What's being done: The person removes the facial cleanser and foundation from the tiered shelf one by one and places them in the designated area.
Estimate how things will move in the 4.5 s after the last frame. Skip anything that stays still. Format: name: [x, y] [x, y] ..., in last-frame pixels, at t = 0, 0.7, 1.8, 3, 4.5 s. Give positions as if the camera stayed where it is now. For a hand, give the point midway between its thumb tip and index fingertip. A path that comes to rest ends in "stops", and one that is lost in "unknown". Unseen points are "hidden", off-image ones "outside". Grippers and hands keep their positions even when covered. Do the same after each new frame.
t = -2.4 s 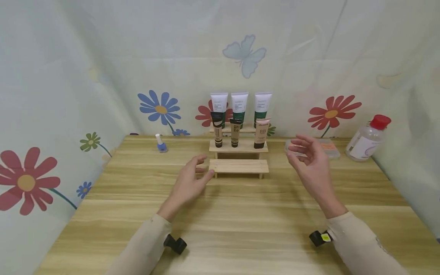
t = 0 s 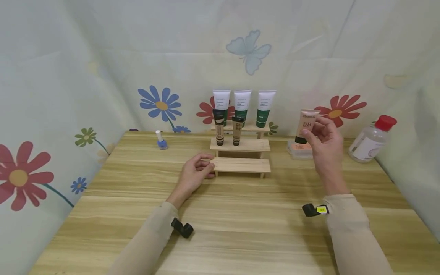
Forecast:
pink BB cream tube with black cap: [306, 126] [359, 134] [364, 174] [358, 180] [361, 182]
right hand: [301, 124] [353, 130] [359, 164] [355, 171] [268, 128]

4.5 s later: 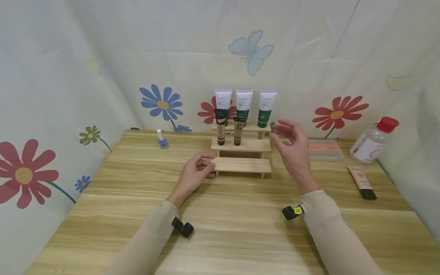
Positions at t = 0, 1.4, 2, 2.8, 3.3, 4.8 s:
small tan foundation tube with black cap: [238, 131] [239, 132] [254, 130] [304, 134] [333, 146] [336, 176]
right hand: [269, 128] [235, 127] [250, 126] [300, 129] [327, 140] [329, 165]

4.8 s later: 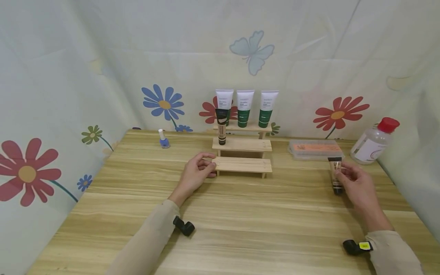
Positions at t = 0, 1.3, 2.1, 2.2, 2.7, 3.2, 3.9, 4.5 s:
right hand: [330, 166] [336, 166] [307, 138] [299, 135] [261, 124] [238, 123] [222, 123] [217, 124]

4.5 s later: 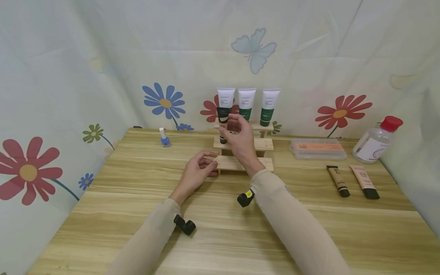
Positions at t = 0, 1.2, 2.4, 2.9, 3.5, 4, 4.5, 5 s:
slim black and beige foundation tube: [223, 125] [256, 117] [323, 117] [328, 137] [322, 162] [319, 171] [315, 175] [314, 179]
right hand: [219, 122] [251, 115] [313, 114] [318, 132] [315, 155] [312, 162] [306, 166] [303, 170]

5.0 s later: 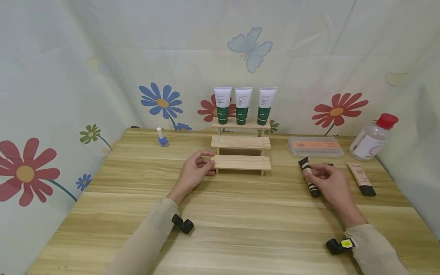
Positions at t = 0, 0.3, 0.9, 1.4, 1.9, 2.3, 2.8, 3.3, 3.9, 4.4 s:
white and green facial cleanser tube: [265, 105] [265, 105] [265, 105] [265, 105] [265, 105] [265, 105] [265, 105] [265, 106] [268, 106] [283, 104]
right hand: [300, 168] [301, 167] [310, 157] [307, 138] [287, 114] [274, 107] [264, 104] [261, 105] [265, 104] [279, 103]

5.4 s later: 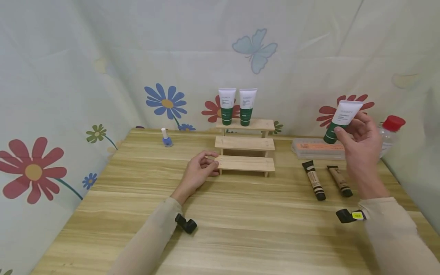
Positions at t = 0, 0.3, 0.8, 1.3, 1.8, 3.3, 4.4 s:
white and green facial cleanser tube: [342, 121] [358, 131] [375, 149] [383, 169] [390, 189] [382, 222] [386, 225]
right hand: [335, 120] [352, 129] [371, 147] [380, 165] [383, 185] [376, 212] [391, 208]

